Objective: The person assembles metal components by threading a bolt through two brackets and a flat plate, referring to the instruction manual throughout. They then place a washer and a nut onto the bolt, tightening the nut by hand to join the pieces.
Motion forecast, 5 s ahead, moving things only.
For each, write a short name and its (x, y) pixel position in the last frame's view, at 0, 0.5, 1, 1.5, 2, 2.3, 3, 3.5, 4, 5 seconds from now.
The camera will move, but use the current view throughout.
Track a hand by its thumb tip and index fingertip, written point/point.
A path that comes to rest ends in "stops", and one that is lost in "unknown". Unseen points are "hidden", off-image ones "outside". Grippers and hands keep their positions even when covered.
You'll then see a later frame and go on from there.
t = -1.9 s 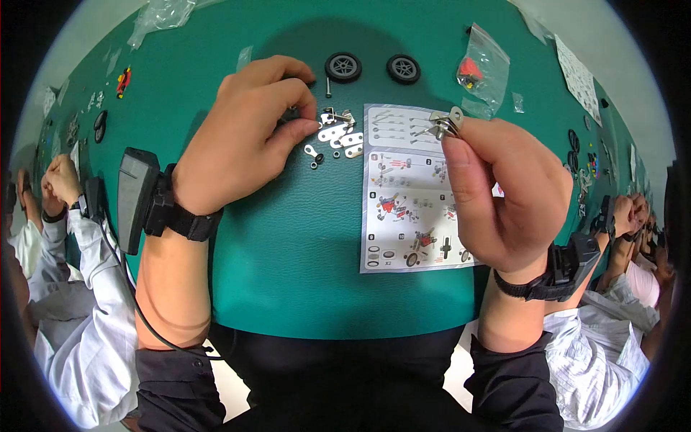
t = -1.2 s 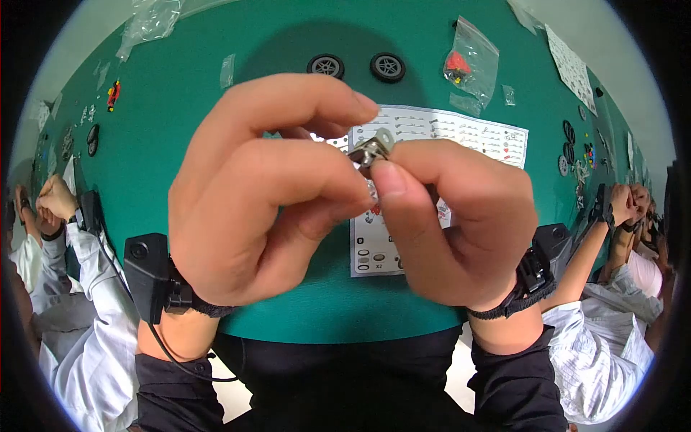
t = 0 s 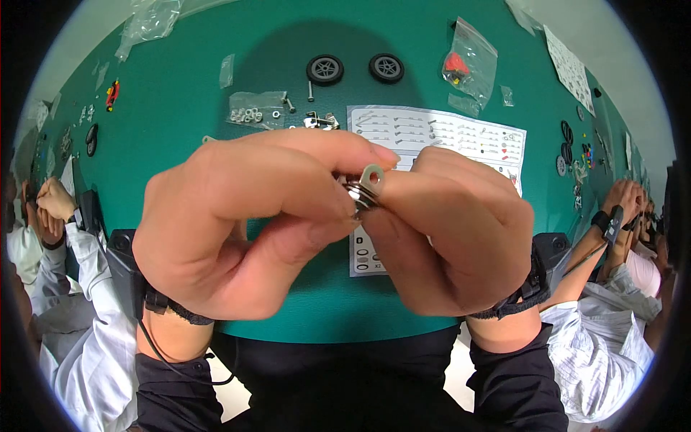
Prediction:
metal bracket and plate assembly with bolt: (363, 189) (356, 179) (362, 191) (350, 204) (347, 219) (352, 206) (346, 222) (348, 215) (345, 224) (353, 226)
left hand: (319, 209)/(308, 200) (328, 181)/(327, 162) (326, 187)/(344, 156) (332, 184)/(353, 153) (328, 199)/(345, 167) (318, 204)/(332, 171) (330, 209)/(344, 175) (336, 207)/(344, 181) (321, 220)/(335, 191) (341, 227)/(358, 185)
right hand: (372, 207)/(367, 182) (378, 197)/(366, 192) (382, 203)/(373, 208) (372, 200)/(370, 209) (363, 209)/(358, 223) (367, 214)/(365, 227) (373, 215)/(361, 224) (369, 212)/(367, 228) (366, 219)/(365, 235) (375, 221)/(367, 234)

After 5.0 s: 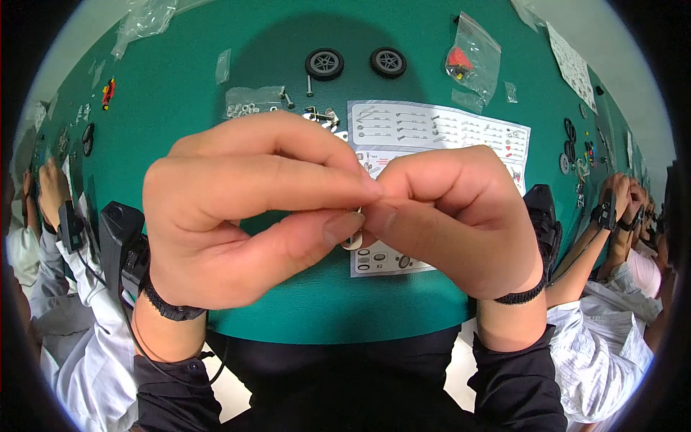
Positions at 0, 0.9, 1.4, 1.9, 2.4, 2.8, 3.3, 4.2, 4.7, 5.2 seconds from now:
metal bracket and plate assembly with bolt: (354, 232) (349, 238) (340, 233) (339, 247) (341, 282) (348, 272) (354, 251) (354, 224) (360, 179) (364, 153)
small silver nut: hidden hidden hidden hidden (340, 279) (348, 267) hidden hidden hidden (353, 160)
left hand: (341, 233)/(360, 189) (335, 239)/(332, 209) (333, 223)/(329, 197) (327, 252)/(318, 214) (346, 282)/(326, 229) (351, 283)/(333, 210) (343, 256)/(336, 222) (321, 221)/(339, 195) (322, 198)/(329, 173) (315, 173)/(325, 161)
right hand: (378, 227)/(369, 240) (373, 229)/(367, 246) (366, 230)/(363, 240) (368, 253)/(371, 261) (370, 280)/(373, 282) (373, 279)/(380, 283) (380, 249)/(379, 255) (377, 223)/(372, 238) (375, 199)/(376, 217) (373, 187)/(386, 183)

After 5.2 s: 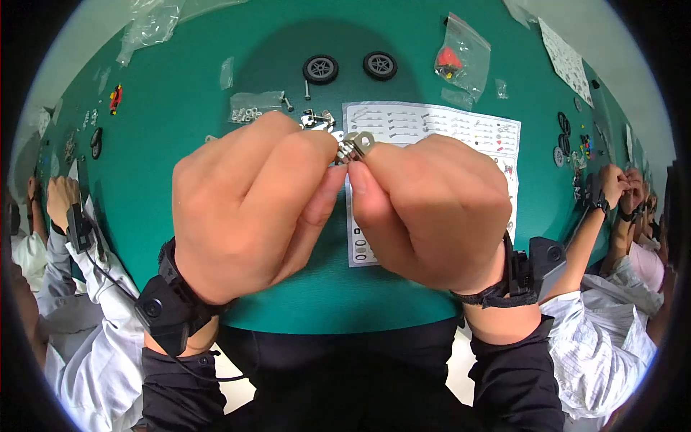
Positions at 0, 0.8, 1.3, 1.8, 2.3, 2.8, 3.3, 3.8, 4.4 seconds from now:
metal bracket and plate assembly with bolt: (352, 147) (342, 151) (343, 148) (350, 143) (338, 152) (324, 185) (322, 178) (346, 129) (333, 135)
small silver nut: (342, 153) (335, 156) (335, 155) (350, 141) (341, 154) (334, 193) (333, 187) (339, 136) hidden
left hand: (310, 165)/(318, 154) (303, 178)/(296, 162) (293, 173)/(293, 153) (326, 183)/(308, 143) (301, 159)/(310, 126) (298, 208)/(331, 159) (288, 195)/(315, 155) (322, 161)/(323, 156) (297, 153)/(304, 137)
right hand: (361, 176)/(373, 173) (351, 177)/(356, 163) (347, 175)/(354, 162) (357, 166)/(359, 158) (350, 179)/(347, 181) (353, 202)/(324, 226) (351, 195)/(329, 226) (357, 158)/(368, 146) (346, 164)/(365, 172)

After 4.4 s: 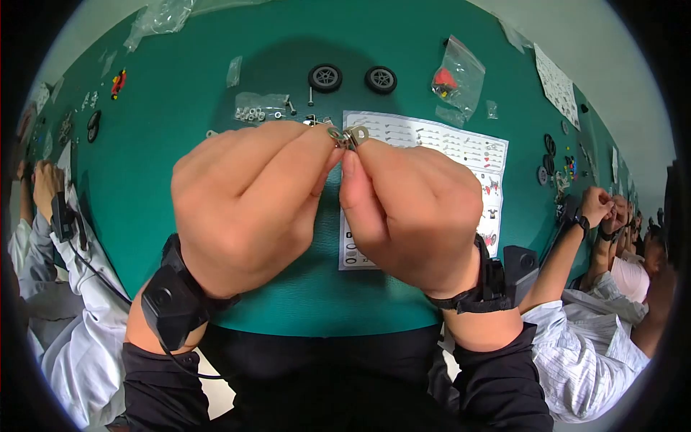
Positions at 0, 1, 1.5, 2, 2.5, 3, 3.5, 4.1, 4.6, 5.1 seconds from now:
metal bracket and plate assembly with bolt: (347, 137) (349, 141) (356, 137) (348, 141) (356, 135) (346, 184) (344, 159) (351, 163) (357, 163) (365, 144)
small silver nut: hidden hidden (352, 139) (353, 139) (355, 139) (352, 187) (351, 164) (344, 161) (352, 152) (359, 145)
left hand: (311, 151)/(321, 135) (316, 150)/(322, 139) (317, 147)/(324, 134) (316, 152)/(321, 145) (321, 150)/(332, 128) (338, 208)/(345, 161) (349, 181)/(348, 139) (333, 181)/(334, 136) (342, 193)/(341, 128) (346, 177)/(349, 119)
right hand: (354, 165)/(372, 174) (351, 168)/(371, 184) (363, 161)/(366, 166) (354, 168)/(371, 185) (366, 164)/(362, 175) (369, 192)/(357, 221) (375, 171)/(353, 199) (373, 172)/(375, 148) (367, 175)/(376, 159) (376, 159)/(382, 137)

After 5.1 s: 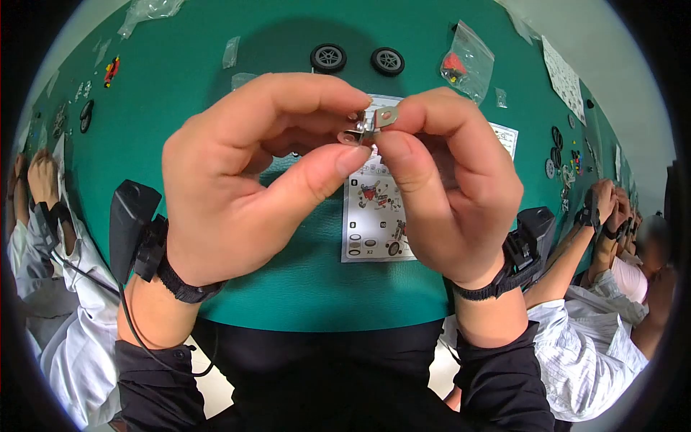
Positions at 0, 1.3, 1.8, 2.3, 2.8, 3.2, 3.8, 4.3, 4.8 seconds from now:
metal bracket and plate assembly with bolt: (369, 124) (366, 148) (360, 145) (369, 156) (373, 154) (365, 157) (371, 177) (379, 168) (360, 121)
small silver nut: (362, 125) (357, 144) (351, 140) (361, 149) (369, 152) (375, 161) (384, 176) (391, 169) hidden
left hand: (347, 161)/(351, 96) (322, 160)/(351, 104) (321, 157)/(341, 104) (326, 161)/(358, 110) (314, 158)/(339, 78) (304, 154)/(335, 115) (336, 162)/(324, 109) (346, 170)/(335, 97) (354, 166)/(352, 143)
right hand: (381, 142)/(389, 118) (382, 132)/(363, 133) (379, 151)/(380, 131) (383, 167)/(386, 155) (386, 169)/(382, 146) (356, 183)/(369, 120) (375, 196)/(385, 151) (382, 193)/(396, 147) (439, 149)/(402, 103)

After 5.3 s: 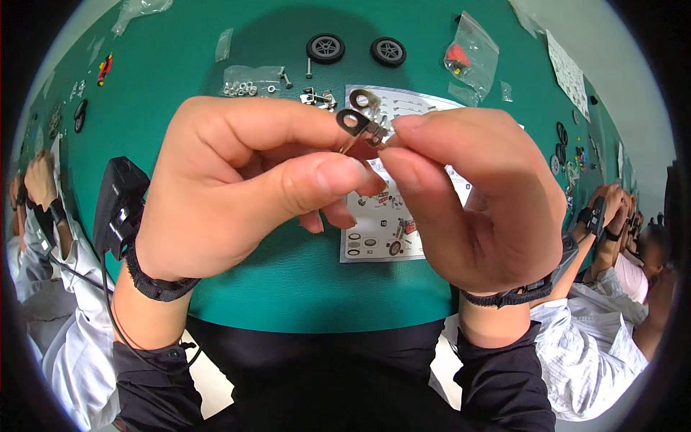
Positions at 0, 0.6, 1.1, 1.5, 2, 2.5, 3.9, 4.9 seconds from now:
metal bracket and plate assembly with bolt: (363, 121) (372, 130) (375, 172) (373, 142) (374, 139) (379, 180) (384, 185) (379, 139)
left hand: (363, 155)/(353, 154) (351, 175)/(344, 156) (347, 190)/(358, 161) (343, 176)/(355, 148) (339, 169)/(350, 146) (342, 197)/(354, 160) (348, 206)/(352, 164) (333, 175)/(338, 143)
right hand: (396, 159)/(408, 131) (400, 147)/(407, 132) (400, 186)/(387, 180) (398, 158)/(383, 161) (398, 150)/(389, 139) (392, 185)/(370, 177) (402, 191)/(374, 201) (400, 145)/(363, 169)

